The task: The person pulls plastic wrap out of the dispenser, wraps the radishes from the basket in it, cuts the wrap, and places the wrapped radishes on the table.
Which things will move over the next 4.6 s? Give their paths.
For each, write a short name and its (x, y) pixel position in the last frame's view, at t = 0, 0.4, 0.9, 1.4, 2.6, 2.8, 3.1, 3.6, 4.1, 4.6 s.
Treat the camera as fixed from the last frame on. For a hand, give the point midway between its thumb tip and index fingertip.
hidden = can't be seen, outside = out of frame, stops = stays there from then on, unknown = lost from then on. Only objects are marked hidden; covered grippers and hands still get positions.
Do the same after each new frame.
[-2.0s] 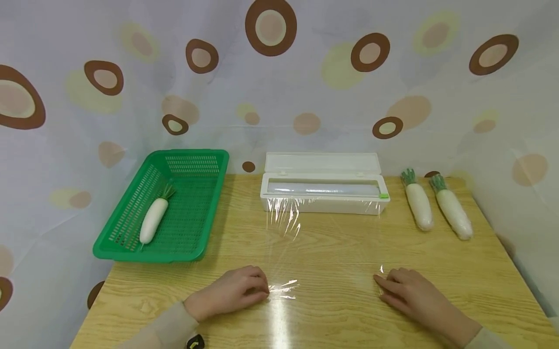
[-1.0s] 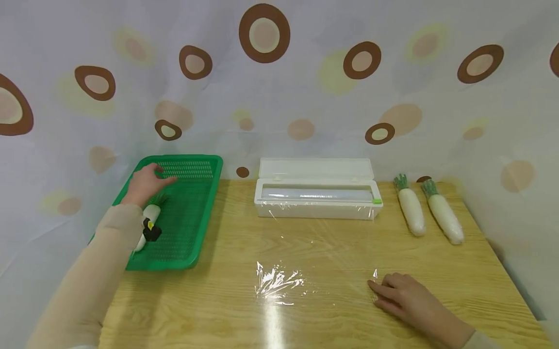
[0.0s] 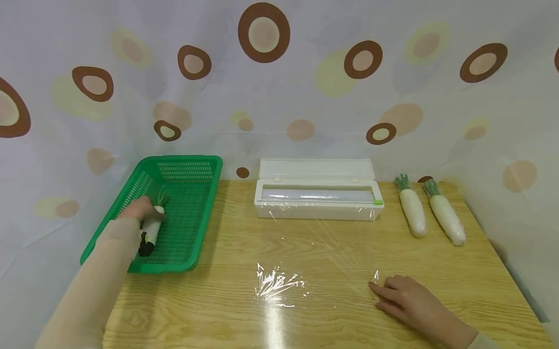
white radish with green top: (152, 225) (154, 220) (162, 195) (193, 192) (321, 273) stops
left hand: (170, 212) (168, 209) (176, 185) (207, 182) (329, 269) (331, 272) (333, 273) (323, 273) (301, 281) (277, 296)
right hand: (374, 290) (374, 290) (373, 289) (374, 289) (374, 290) (374, 290) (374, 291) (375, 289) (377, 301) (380, 298)

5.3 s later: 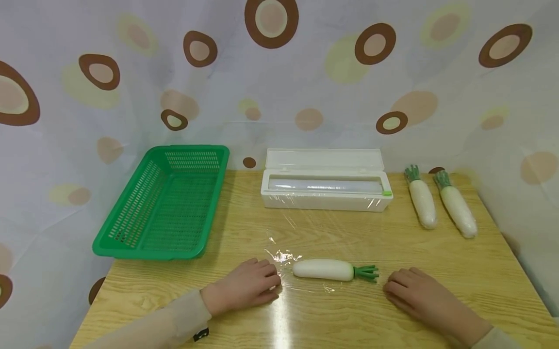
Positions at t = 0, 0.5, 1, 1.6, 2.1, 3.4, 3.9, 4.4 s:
white radish with green top: (328, 269) (328, 269) (328, 269) (328, 269) (328, 269) (328, 264) (327, 257) (326, 254)
left hand: (284, 284) (281, 276) (282, 263) (283, 257) (281, 256) (314, 262) (314, 257) (313, 251)
right hand: (384, 291) (388, 284) (386, 279) (384, 272) (385, 273) (350, 275) (344, 263) (347, 253)

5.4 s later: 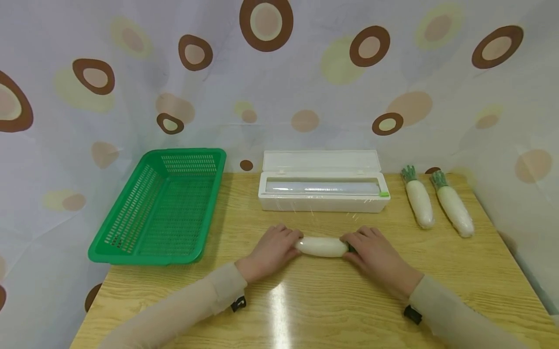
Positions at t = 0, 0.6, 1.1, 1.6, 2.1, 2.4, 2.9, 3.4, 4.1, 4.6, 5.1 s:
white radish with green top: (325, 247) (324, 239) (325, 235) (327, 235) (330, 236) (320, 232) stops
left hand: (308, 242) (307, 231) (304, 228) (304, 229) (308, 231) (322, 226) (359, 205) (392, 193) (386, 194) (343, 194) (279, 193)
right hand: (345, 244) (345, 235) (347, 232) (348, 230) (366, 209) (379, 191) stops

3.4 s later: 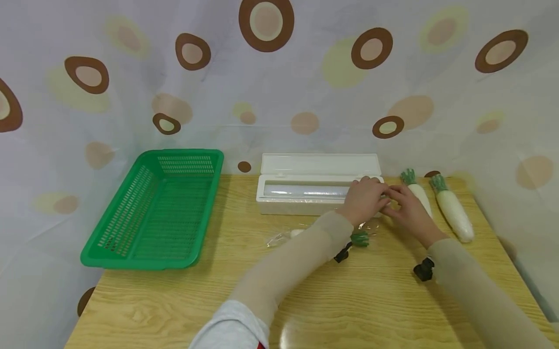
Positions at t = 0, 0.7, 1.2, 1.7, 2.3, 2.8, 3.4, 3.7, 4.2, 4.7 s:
white radish with green top: (299, 234) (299, 234) (299, 234) (299, 234) (299, 234) (299, 234) (323, 239) stops
sheet of clear plastic wrap: (293, 231) (293, 231) (293, 231) (293, 231) (293, 231) (293, 231) (323, 229) stops
left hand: (392, 196) (386, 197) (342, 198) (278, 196) (271, 196) (270, 196) (311, 224) (319, 236) (316, 231) (311, 230)
right hand: (382, 199) (380, 199) (380, 197) (380, 197) (380, 196) (385, 193) (351, 228) (341, 237) stops

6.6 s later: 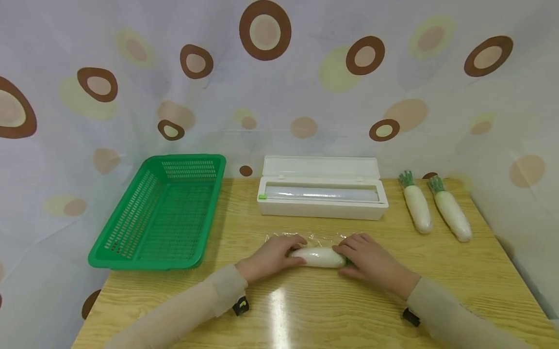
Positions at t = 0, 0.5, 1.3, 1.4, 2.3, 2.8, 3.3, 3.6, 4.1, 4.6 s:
white radish with green top: (321, 257) (321, 249) (320, 238) (320, 236) (321, 251) (321, 249) (320, 247) (320, 245) (321, 252) (320, 250)
sheet of clear plastic wrap: (320, 250) (320, 246) (320, 238) (320, 236) (321, 251) (321, 249) (320, 247) (320, 245) (321, 252) (320, 250)
left hand: (313, 251) (310, 243) (307, 231) (307, 229) (304, 245) (303, 243) (301, 242) (301, 241) (312, 247) (311, 245)
right hand: (340, 255) (340, 247) (343, 236) (343, 236) (349, 248) (349, 245) (348, 247) (347, 244) (347, 249) (341, 248)

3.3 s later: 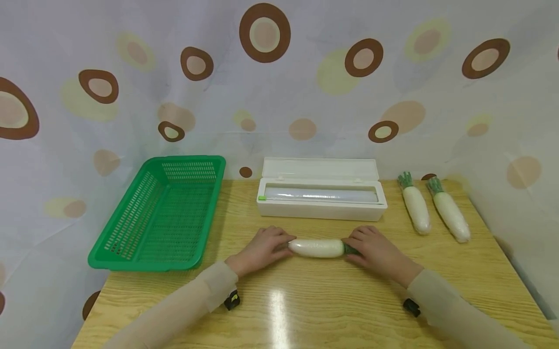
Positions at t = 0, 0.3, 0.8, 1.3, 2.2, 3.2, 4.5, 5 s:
left hand: (301, 243) (301, 242) (311, 248) (311, 246) (305, 246) (296, 247) (306, 244) (309, 243)
right hand: (347, 248) (347, 245) (346, 250) (340, 249) (337, 248) stops

